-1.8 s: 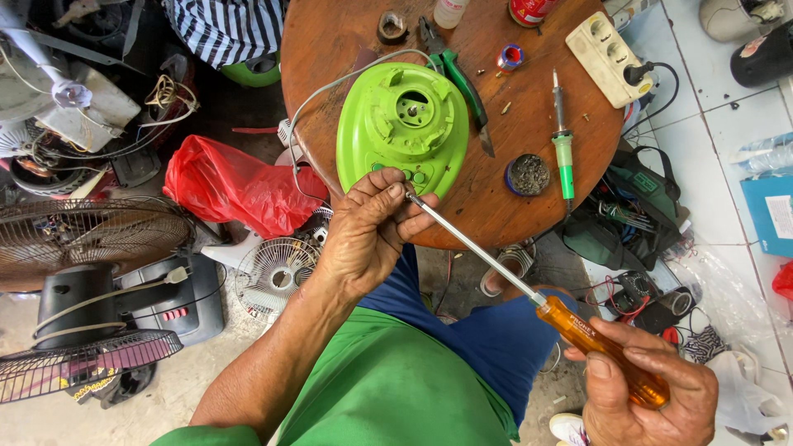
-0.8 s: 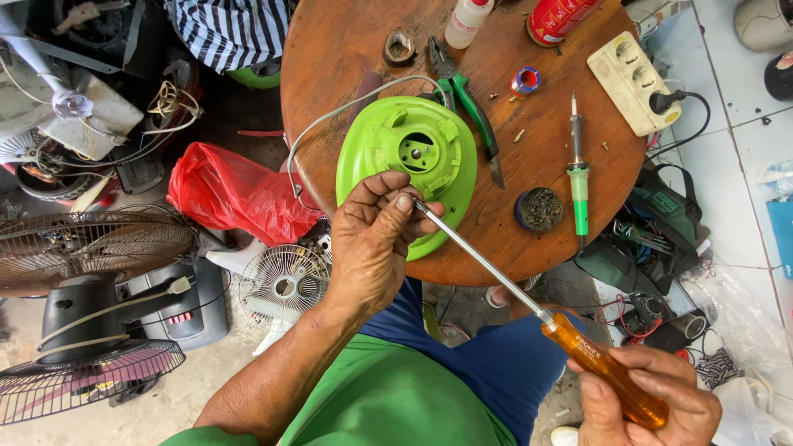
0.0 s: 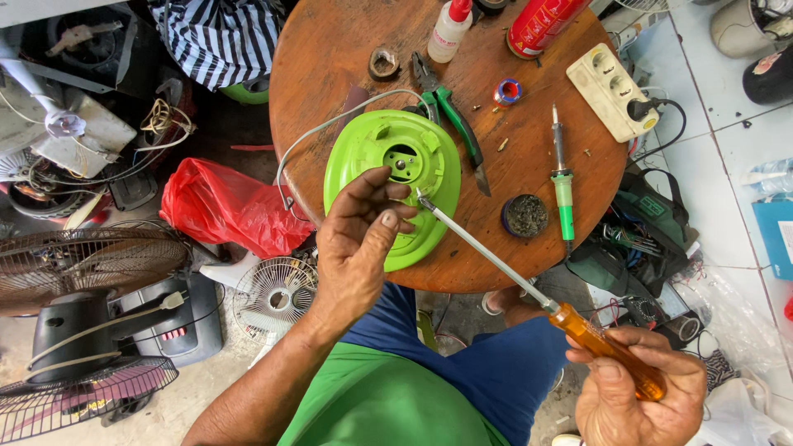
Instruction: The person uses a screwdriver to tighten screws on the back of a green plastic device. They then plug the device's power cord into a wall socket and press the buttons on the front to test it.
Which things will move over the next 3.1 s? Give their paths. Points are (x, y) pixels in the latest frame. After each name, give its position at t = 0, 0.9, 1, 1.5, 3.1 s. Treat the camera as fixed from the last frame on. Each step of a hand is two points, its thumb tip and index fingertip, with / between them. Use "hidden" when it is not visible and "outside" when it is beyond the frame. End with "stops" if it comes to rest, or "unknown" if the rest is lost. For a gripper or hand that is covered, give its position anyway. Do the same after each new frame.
orange-handled screwdriver: (550, 306) (556, 313) (558, 313) (557, 312) (553, 176)
green blender base: (396, 171) (396, 171) (396, 171) (396, 171) (406, 190)
small metal screw: (421, 198) (422, 211) (424, 213) (416, 208) (399, 169)
left hand: (392, 209)/(390, 170) (414, 211)/(413, 205) (417, 213)/(416, 207) (422, 237)/(411, 179) (417, 218)/(392, 139)
right hand: (606, 360)/(644, 350) (614, 365)/(655, 360) (617, 366)/(659, 361) (617, 365)/(661, 365) (610, 186)/(645, 144)

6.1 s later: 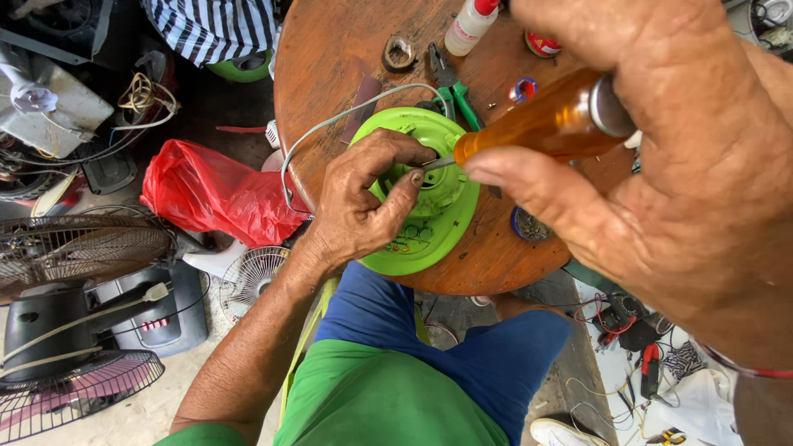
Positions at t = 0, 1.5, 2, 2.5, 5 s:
left hand: (416, 170)/(430, 158) (450, 182)/(443, 160) (440, 181)/(447, 164) (424, 200)/(413, 148) (420, 173)/(425, 166)

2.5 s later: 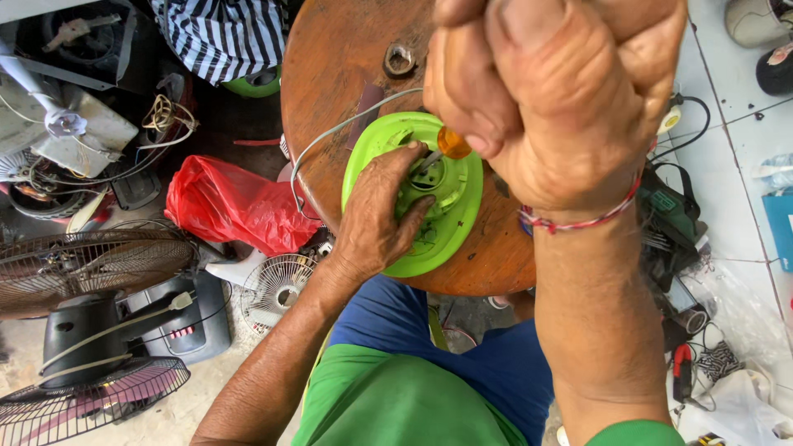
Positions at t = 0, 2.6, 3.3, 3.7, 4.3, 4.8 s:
orange-handled screwdriver: (454, 141) hidden hidden (488, 116) (495, 102) (513, 106)
green blender base: (419, 192) (430, 196) (430, 197) (430, 198) (430, 205) (429, 207)
left hand: (430, 199)/(416, 149) (423, 172)/(429, 165) stops

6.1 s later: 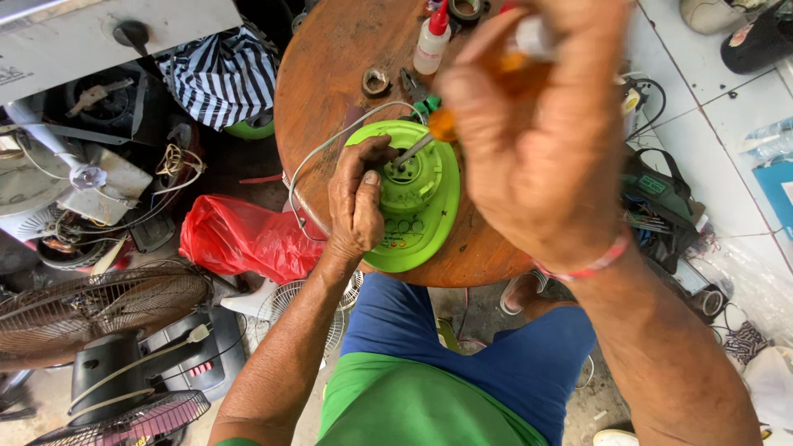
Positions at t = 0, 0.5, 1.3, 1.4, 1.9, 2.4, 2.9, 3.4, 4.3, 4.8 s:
orange-handled screwdriver: (446, 121) (551, 372) (567, 405) (565, 391) (600, 323) (556, 332) (546, 336) (518, 266) (466, 200) (468, 197)
green blender base: (400, 198) (408, 201) (403, 200) (403, 198) (400, 201) (397, 202) (397, 199) (399, 200) (382, 189) (382, 182)
left hand: (372, 174)/(384, 142) (394, 149)/(396, 151) (399, 144)/(395, 162) (395, 138)/(391, 162) (399, 143)/(374, 166) (391, 143)/(392, 155) (379, 148)/(383, 156) (391, 140)/(374, 165) (377, 129)/(369, 151) (371, 132)/(357, 151)
right hand: (457, 64)/outside (542, 338)/(537, 303) (576, 368)/(575, 336) (581, 362)/(585, 327) (675, 366)/(673, 349) (619, 378)/(621, 360) (613, 376)/(614, 360) (527, 305)/(542, 293) (457, 248)/(461, 230) (457, 250)/(462, 230)

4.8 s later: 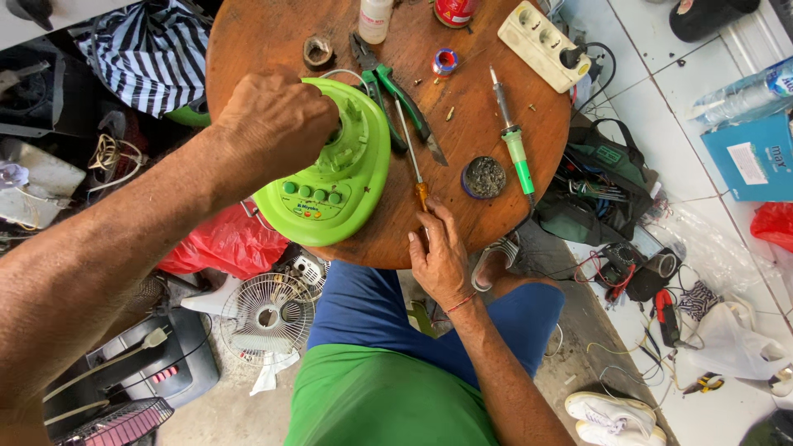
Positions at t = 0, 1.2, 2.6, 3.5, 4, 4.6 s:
grey power cord with plug: (252, 213) (248, 270) (421, 319) (421, 328) (423, 330) (468, 334)
left hand: (306, 113)/(293, 135) (226, 317)/(251, 324) (286, 215)/(285, 188) (312, 196)/(258, 184) (333, 201)/(263, 185) (355, 228)/(275, 169)
right hand: (413, 234)/(417, 214) (281, 403)/(273, 358) (535, 368)/(532, 357) (526, 364)/(525, 353) (522, 364)/(518, 353) (580, 374)/(584, 363)

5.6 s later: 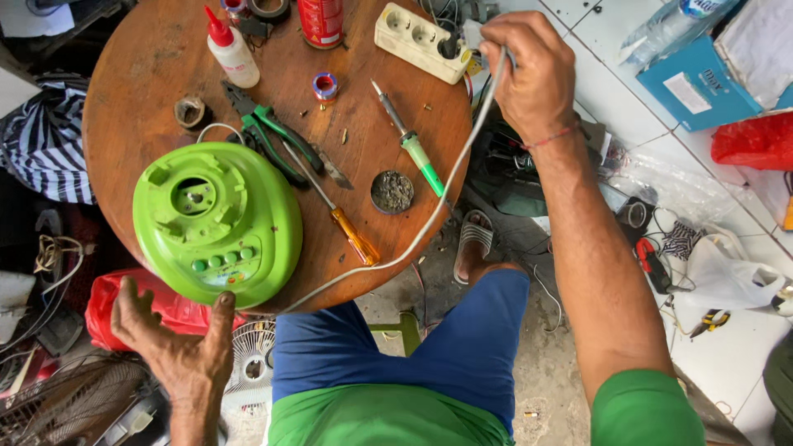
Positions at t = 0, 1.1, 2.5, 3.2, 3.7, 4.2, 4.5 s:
grey power cord with plug: (440, 204) (383, 135) (372, 134) stops
left hand: (227, 300)/(122, 280) (198, 335)/(117, 295) (193, 261)/(120, 237) (203, 257)/(120, 237) (207, 253)/(116, 231) (190, 256)/(129, 235) (195, 255)/(134, 235)
right hand: (484, 37)/(484, 33) (422, 18)/(423, 11) (277, 294)/(263, 257) (277, 295)/(272, 254) (273, 298)/(268, 257) (270, 294)/(262, 258) (268, 292)/(255, 256)

